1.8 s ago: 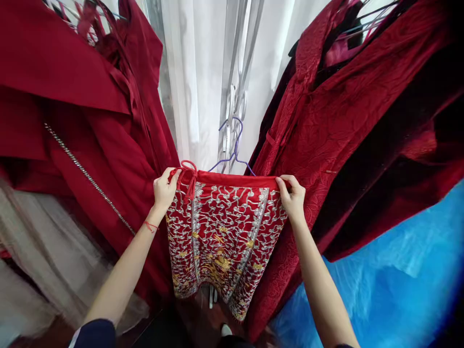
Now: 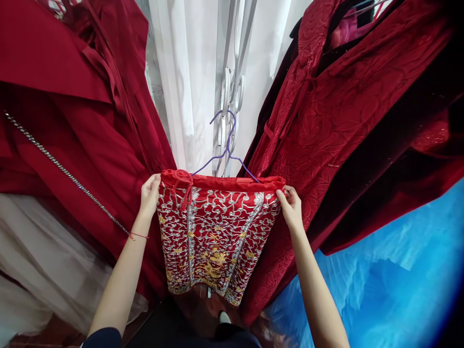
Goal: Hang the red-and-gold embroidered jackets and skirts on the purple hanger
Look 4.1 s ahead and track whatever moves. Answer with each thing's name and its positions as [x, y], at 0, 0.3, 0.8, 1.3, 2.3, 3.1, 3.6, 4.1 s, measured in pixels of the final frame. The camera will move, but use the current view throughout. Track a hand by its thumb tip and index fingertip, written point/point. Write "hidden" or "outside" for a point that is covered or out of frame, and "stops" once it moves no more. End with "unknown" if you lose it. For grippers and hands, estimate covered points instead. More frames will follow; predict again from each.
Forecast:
red embroidered skirt: [218, 235] [218, 236] [219, 237] [220, 237] [236, 222] stops
left hand: [159, 177]/[165, 181] [175, 198]/[172, 196] [166, 188]/[162, 186] [165, 188]/[164, 190] [218, 201]/[198, 183] [188, 270]/[189, 253] outside unknown
right hand: [277, 191]/[279, 188] [277, 195]/[281, 193] [282, 193]/[278, 191] [277, 189]/[279, 187] [233, 206]/[236, 188] [219, 259]/[225, 240] outside outside

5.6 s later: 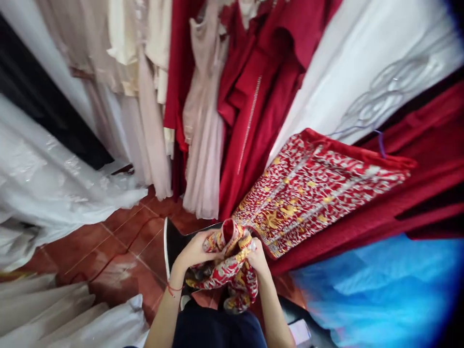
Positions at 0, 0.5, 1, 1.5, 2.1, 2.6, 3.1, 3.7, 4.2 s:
red-and-gold embroidered jacket: [228, 263] [248, 231] [246, 220] [242, 215] [236, 168] [251, 145] [253, 167] [254, 165] [255, 161]
left hand: [221, 252]/[218, 231] [278, 215]/[267, 215] [267, 191]/[263, 196] [261, 185]/[253, 183] [290, 111]/[281, 110] [322, 82]/[313, 81] [370, 112]/[347, 113] [367, 122]/[348, 123] [362, 126]/[356, 122]
right hand: [238, 243]/[247, 251] [287, 217]/[286, 212] [298, 195]/[298, 199] [269, 176]/[271, 184] [312, 131]/[313, 127] [326, 139]/[321, 139] [400, 110]/[384, 123] [376, 124]/[373, 135] [370, 132]/[372, 135]

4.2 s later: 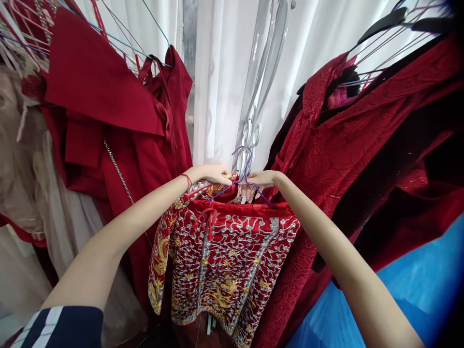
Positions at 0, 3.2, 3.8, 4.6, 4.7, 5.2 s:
red-and-gold embroidered jacket: [181, 217] [231, 192] [225, 190] [226, 187] [227, 186] [231, 186]
left hand: [228, 184]/[220, 181] [216, 182]/[212, 181] [204, 189]/[199, 187] [191, 175]/[191, 171] [191, 175]/[190, 170] [191, 171]/[192, 173]
right hand: [238, 188]/[244, 189] [262, 202]/[262, 195] [267, 189]/[258, 180] [277, 186]/[278, 184] [281, 183]/[279, 179] [278, 184]/[279, 187]

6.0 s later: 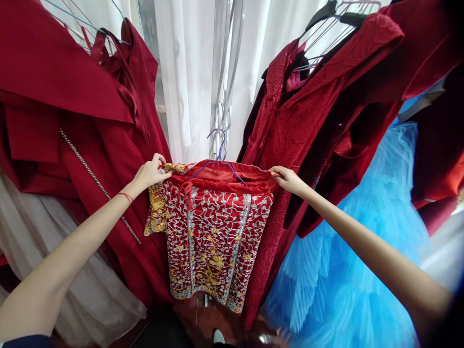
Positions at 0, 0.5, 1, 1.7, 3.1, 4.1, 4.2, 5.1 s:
red-and-gold embroidered jacket: [214, 172] [212, 175] [214, 180] [222, 181] [214, 186] [197, 216] [195, 216] [196, 202]
left hand: [171, 174]/[164, 161] [151, 185]/[152, 175] [159, 198]/[159, 203] [153, 196]/[152, 204] [162, 209]/[161, 209] [205, 251]/[204, 255] [205, 249]/[205, 252] [177, 238]/[177, 236]
right hand: [273, 176]/[268, 176] [282, 189]/[283, 192] [283, 214]/[281, 211] [295, 211]/[293, 215] [251, 211]/[259, 209] [240, 215]/[239, 207] [238, 217]/[237, 210] [193, 203]/[192, 201]

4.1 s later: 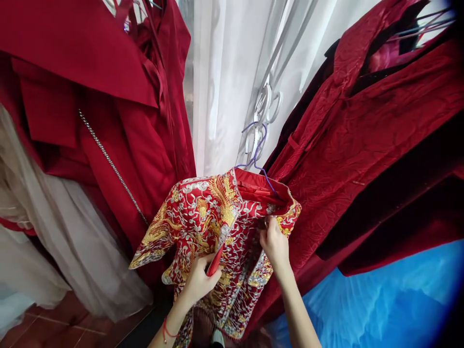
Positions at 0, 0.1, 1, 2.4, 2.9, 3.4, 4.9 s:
red-and-gold embroidered jacket: [214, 222] [212, 222] [214, 206] [212, 219] [213, 220] [218, 222] [211, 218]
left hand: [219, 267]/[217, 272] [219, 264]/[219, 268] [189, 242]/[189, 239] [166, 191]/[170, 194] [176, 198]/[175, 188] [202, 179]/[200, 177] [230, 200]/[233, 187]
right hand: [265, 230]/[265, 221] [263, 233]/[261, 223] [213, 211]/[211, 207] [223, 217]/[227, 226] [232, 218]/[233, 225] [230, 224]/[229, 230] [272, 227]/[294, 228]

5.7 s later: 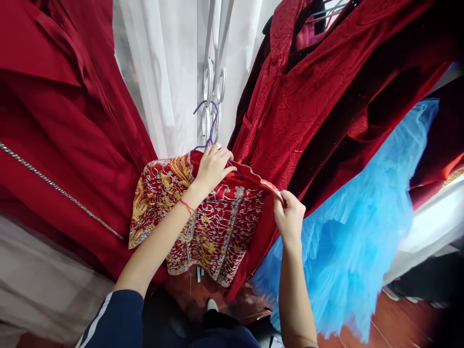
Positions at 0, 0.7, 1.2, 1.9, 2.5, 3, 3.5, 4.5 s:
red-and-gold embroidered jacket: [185, 193] [202, 195] [201, 200] [197, 202] [202, 200] [208, 209] [207, 212] [210, 214]
left hand: [238, 165]/[235, 161] [231, 164]/[227, 150] [231, 155]/[226, 153] [225, 155]/[226, 152] [220, 244]/[217, 246] [193, 241]/[194, 241] [217, 271]/[216, 264] [250, 318]/[253, 304]
right hand: [278, 196]/[281, 207] [255, 218]/[256, 221] [231, 221]/[230, 228] [204, 221]/[204, 219] [254, 196]/[263, 182] [265, 189]/[269, 194] [255, 188]/[255, 186] [256, 188]/[268, 176]

